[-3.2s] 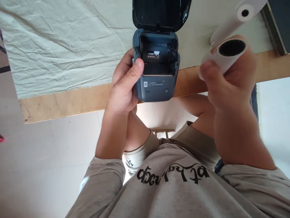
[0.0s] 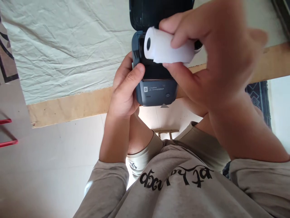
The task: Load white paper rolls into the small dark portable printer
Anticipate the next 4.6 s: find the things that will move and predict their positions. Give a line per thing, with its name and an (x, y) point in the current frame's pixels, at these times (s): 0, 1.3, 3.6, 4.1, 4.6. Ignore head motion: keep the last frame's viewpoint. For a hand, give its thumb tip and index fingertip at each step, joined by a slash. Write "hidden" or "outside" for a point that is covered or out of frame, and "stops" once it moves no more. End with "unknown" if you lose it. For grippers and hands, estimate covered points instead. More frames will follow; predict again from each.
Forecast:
small dark portable printer: (155, 73) (162, 68) (162, 75) (163, 75) (153, 67)
left hand: (140, 56)/(151, 55) (167, 86)/(149, 33) (148, 67)/(145, 65) (142, 65)/(141, 69) (131, 65)/(140, 54)
right hand: (174, 48)/(172, 39) (207, 60)/(205, 42) unknown

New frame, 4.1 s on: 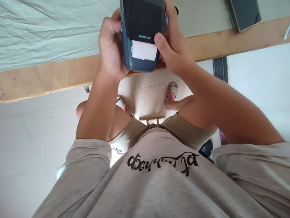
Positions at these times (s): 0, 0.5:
small dark portable printer: (143, 35) (135, 28)
left hand: (125, 25)/(125, 22) (116, 23)/(123, 11)

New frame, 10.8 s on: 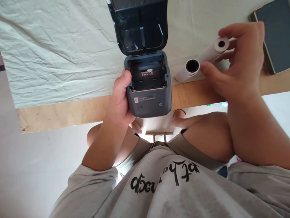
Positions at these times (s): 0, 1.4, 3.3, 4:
small dark portable printer: (148, 84) (153, 92) (161, 93) (157, 97)
left hand: (122, 64)/(147, 67) (136, 77)/(141, 66) (161, 115)/(146, 60) (157, 100)/(154, 82)

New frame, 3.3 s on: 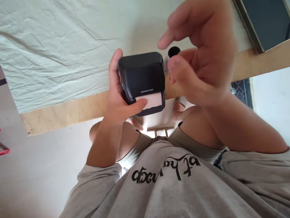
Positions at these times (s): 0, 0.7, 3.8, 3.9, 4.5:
thick white paper roll with narrow core: hidden hidden (221, 19) (228, 16) (194, 39)
left hand: (147, 104)/(123, 52) (139, 90)/(135, 73) (115, 74)/(128, 66) (114, 74)/(128, 65) (115, 73)/(128, 63)
right hand: (171, 61)/(164, 32) (149, 90)/(147, 92) (231, 10)/(218, 19) (216, 22)/(217, 23) (193, 55)/(198, 15)

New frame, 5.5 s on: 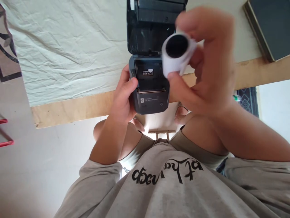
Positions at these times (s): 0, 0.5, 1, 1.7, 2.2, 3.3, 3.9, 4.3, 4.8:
small dark portable printer: (150, 84) (149, 85) (152, 86) (153, 87) (151, 83) (153, 82) (155, 87) (150, 82) (151, 82)
thin white paper roll with wide black core: (177, 56) (151, 83) (154, 87) hidden hidden (155, 79) (157, 87) (189, 60) (184, 60)
left hand: (134, 73)/(140, 65) (133, 81)/(141, 67) (154, 98)/(144, 65) (147, 87)/(148, 72) (129, 73)/(145, 71) (138, 72)/(144, 63) (149, 79)/(151, 67) (135, 69)/(144, 66) (134, 69)/(144, 64)
right hand: (176, 76)/(169, 34) (164, 86)/(162, 91) unknown

